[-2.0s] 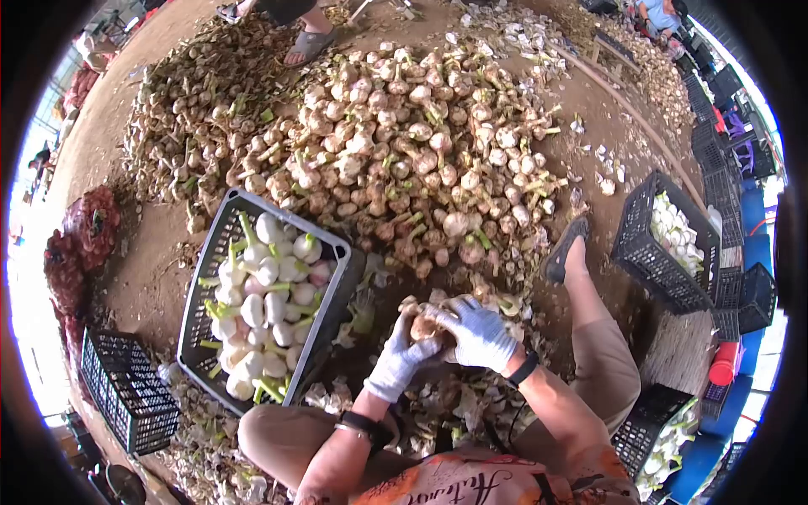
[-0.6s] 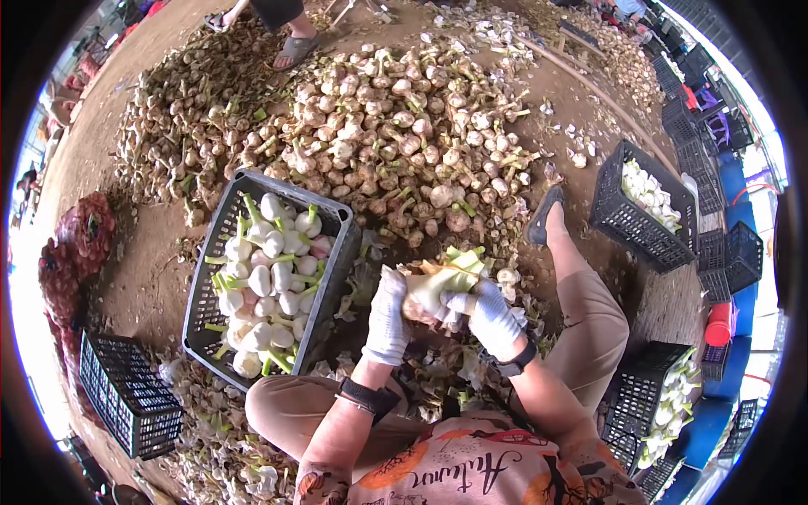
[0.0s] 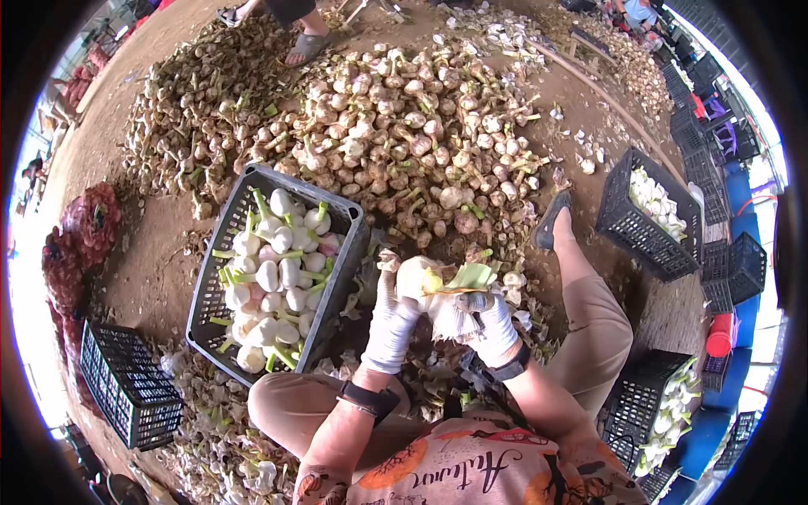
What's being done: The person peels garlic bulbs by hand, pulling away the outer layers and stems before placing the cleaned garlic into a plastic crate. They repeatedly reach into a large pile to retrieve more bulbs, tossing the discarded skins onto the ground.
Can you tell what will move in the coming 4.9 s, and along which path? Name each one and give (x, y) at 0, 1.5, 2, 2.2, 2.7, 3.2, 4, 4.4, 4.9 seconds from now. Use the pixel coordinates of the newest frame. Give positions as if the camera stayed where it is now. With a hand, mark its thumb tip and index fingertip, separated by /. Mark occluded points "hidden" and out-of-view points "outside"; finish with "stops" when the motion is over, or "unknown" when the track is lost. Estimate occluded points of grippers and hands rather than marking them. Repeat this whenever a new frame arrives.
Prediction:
large garlic bulb with pale green stem: (419, 282) (473, 302) (478, 289) (470, 307) (311, 248) (305, 246) stops
garlic bulb with green stem: (514, 282) (514, 282) (514, 282) (514, 282) (514, 282) (495, 280) (443, 307) (439, 311) (427, 305)
left hand: (399, 291)/(408, 258) (438, 317)/(438, 283) (451, 315)/(435, 300) (460, 318)/(447, 317) (444, 364)/(442, 362) (448, 320)/(442, 308) (450, 328)/(441, 288) (423, 296)/(432, 286) (417, 294)/(432, 299)
right hand: (464, 299)/(448, 286) (469, 282)/(465, 281) (468, 276)/(464, 276) (477, 273)/(461, 277) (406, 240)/(397, 238) (496, 281)/(498, 271) (458, 298)/(453, 289) (465, 305)/(460, 284) (447, 310)/(438, 296)

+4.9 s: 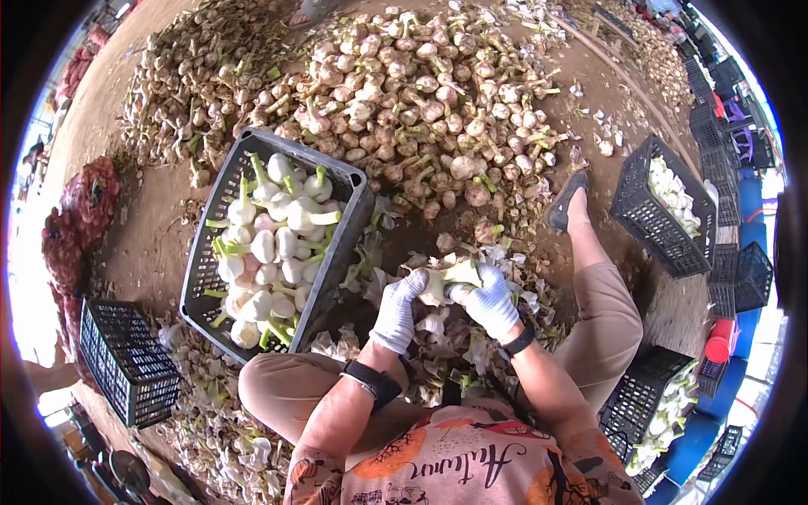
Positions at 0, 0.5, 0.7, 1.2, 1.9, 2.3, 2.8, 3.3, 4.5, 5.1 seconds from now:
garlic bulb with green stem: (433, 287) (451, 304) (461, 283) (444, 289) (452, 281) (448, 281) (439, 263) hidden hidden hidden
small garlic bulb with green stem: (485, 232) (485, 232) (485, 232) (485, 232) (485, 232) (485, 232) (485, 232) (489, 227) (441, 289) (435, 282)
left hand: (422, 273)/(438, 278) (431, 293)/(449, 292) (410, 276)/(445, 300) (423, 275)/(424, 263) (448, 286)/(440, 268) (439, 288)/(440, 288) (437, 318)/(432, 316) (439, 311)/(440, 304) (446, 308)/(444, 262) (445, 292)/(430, 257)
right hand: (453, 291)/(445, 275) (499, 287)/(473, 281) (492, 286)/(476, 264) (480, 260)/(468, 273) (469, 288)/(472, 278) (464, 291)/(467, 279) (479, 249)/(465, 243) (488, 224)/(497, 207) (455, 272)/(452, 264) (462, 287)/(452, 263)

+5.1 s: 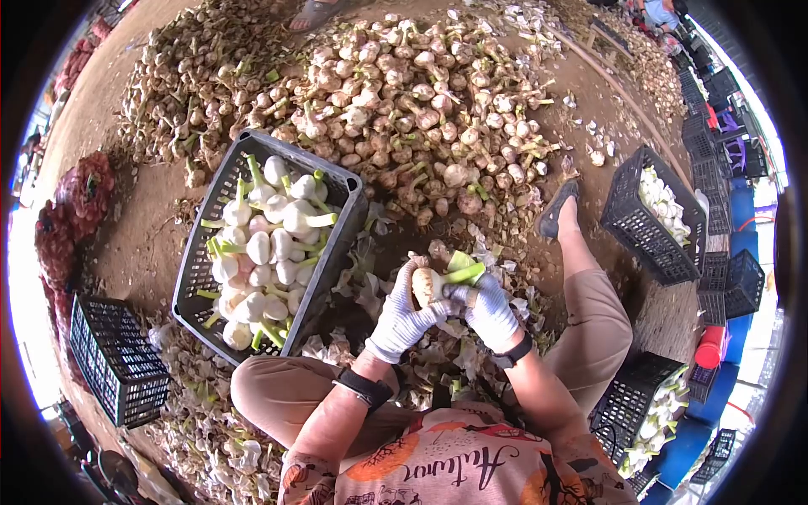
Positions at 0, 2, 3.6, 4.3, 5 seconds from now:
small garlic bulb with green stem: (428, 287) (456, 269) hidden hidden hidden
pinkish garlic bulb with green stem: (468, 203) (468, 203) (416, 285) (416, 284) (448, 270)
left hand: (439, 296)/(424, 262) (429, 311)/(434, 303) (398, 275)/(412, 260) (402, 269)/(425, 274) (437, 320)/(440, 309)
right hand: (455, 291)/(445, 268) (480, 254)/(464, 252) (449, 278)/(444, 265) (446, 258)/(443, 243) (477, 251)/(471, 250)

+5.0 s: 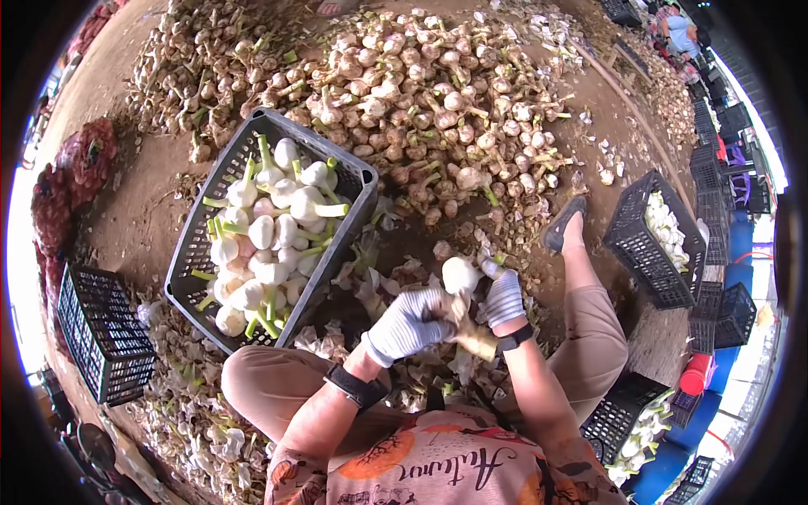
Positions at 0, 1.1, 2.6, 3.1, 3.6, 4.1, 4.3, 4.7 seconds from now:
pinkish garlic bulb with green stem: (460, 275) (448, 264) (240, 255) stops
garlic bulb with long green stem: (468, 178) (468, 178) (428, 281) (434, 287) (434, 284) (423, 283) (438, 301) (466, 268)
left hand: (446, 325)/(450, 314) (440, 294)/(430, 274) (442, 299)/(418, 250) (441, 307)/(432, 265) (444, 297)/(432, 266) (408, 267)/(431, 272) (423, 279)/(420, 264) (444, 340)/(450, 331)
right hand: (487, 258)/(480, 256) (478, 246)/(454, 247) (451, 267)/(451, 261) (462, 282)/(455, 275) (464, 284)/(459, 269) (474, 272)/(468, 267) (458, 290)/(454, 285) (490, 256)/(483, 256)

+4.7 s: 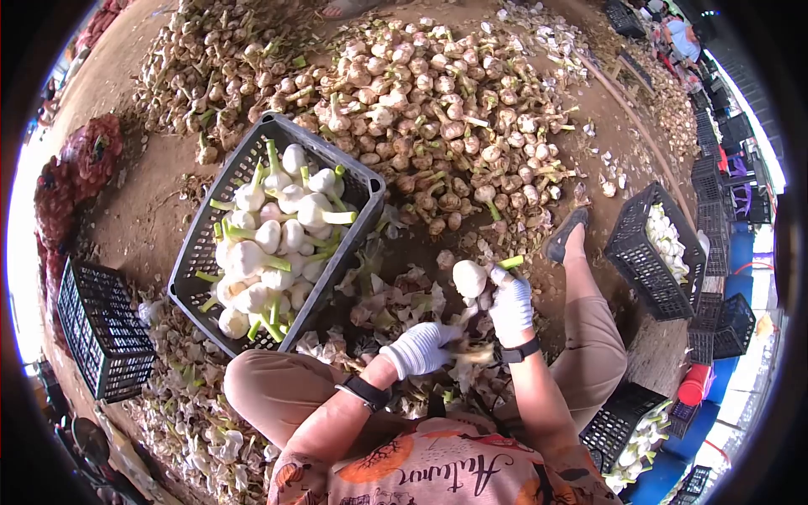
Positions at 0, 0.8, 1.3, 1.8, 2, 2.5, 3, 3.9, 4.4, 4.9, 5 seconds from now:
garlic bulb with long green stem: (470, 278) (448, 290) (450, 289) (469, 283) (454, 273) (383, 262) (310, 263) stops
small garlic bulb with pale stem: hidden hidden hidden hidden hidden hidden (452, 217) (444, 286) (444, 294) (434, 286) (440, 290)
left hand: (446, 348)/(453, 339) (431, 288)/(434, 294) (431, 290)/(432, 299) (426, 313)/(412, 311) (441, 310)/(435, 299) (449, 367)/(446, 361) (436, 323)/(438, 316) (446, 310)/(438, 276) (453, 314)/(447, 294) (441, 306)/(423, 273) (445, 308)/(430, 276)
right hand: (493, 266)/(487, 266) (464, 290)/(465, 277) (472, 284)/(473, 279) (494, 273)/(479, 273) (483, 271)/(471, 269) (417, 254)/(403, 254) (447, 232)/(446, 214) (461, 277)/(458, 269) (461, 290)/(460, 265) (471, 296)/(464, 271) (471, 294)/(459, 274)

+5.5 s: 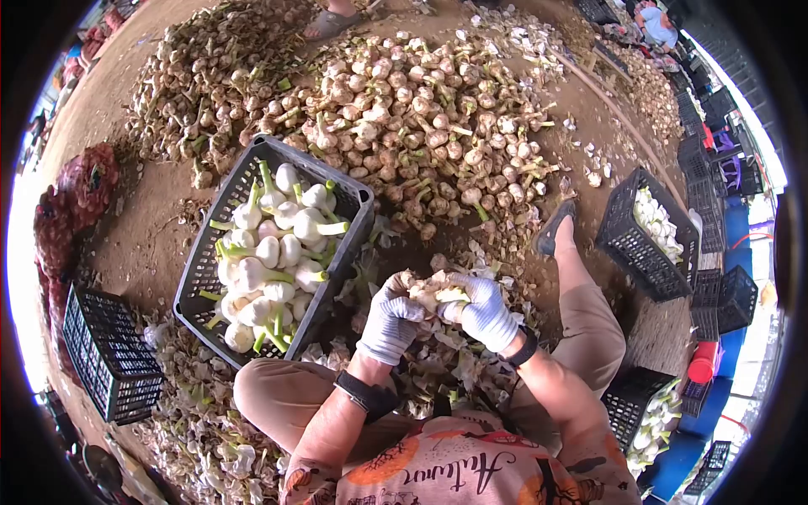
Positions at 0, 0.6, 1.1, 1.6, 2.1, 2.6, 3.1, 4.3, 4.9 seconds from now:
small garlic bulb with pale stem: (425, 294) (429, 292) (431, 292) (437, 305) (435, 296) (436, 314) (434, 297) (442, 302) (451, 315)
left hand: (422, 310)/(412, 281) (432, 306)/(419, 280) (433, 303)/(418, 279) (437, 316)/(428, 291) (439, 305)/(427, 282) (424, 289)/(438, 293) (440, 299)/(436, 276) (446, 327)/(442, 280) (452, 329)/(444, 294)
right hand: (448, 304)/(433, 283) (449, 306)/(439, 294) (458, 298)/(448, 289) (457, 302)/(453, 292) (457, 306)/(453, 287) (455, 323)/(453, 310) (447, 316)/(447, 298) (488, 313)/(492, 288) (471, 292)/(469, 280)

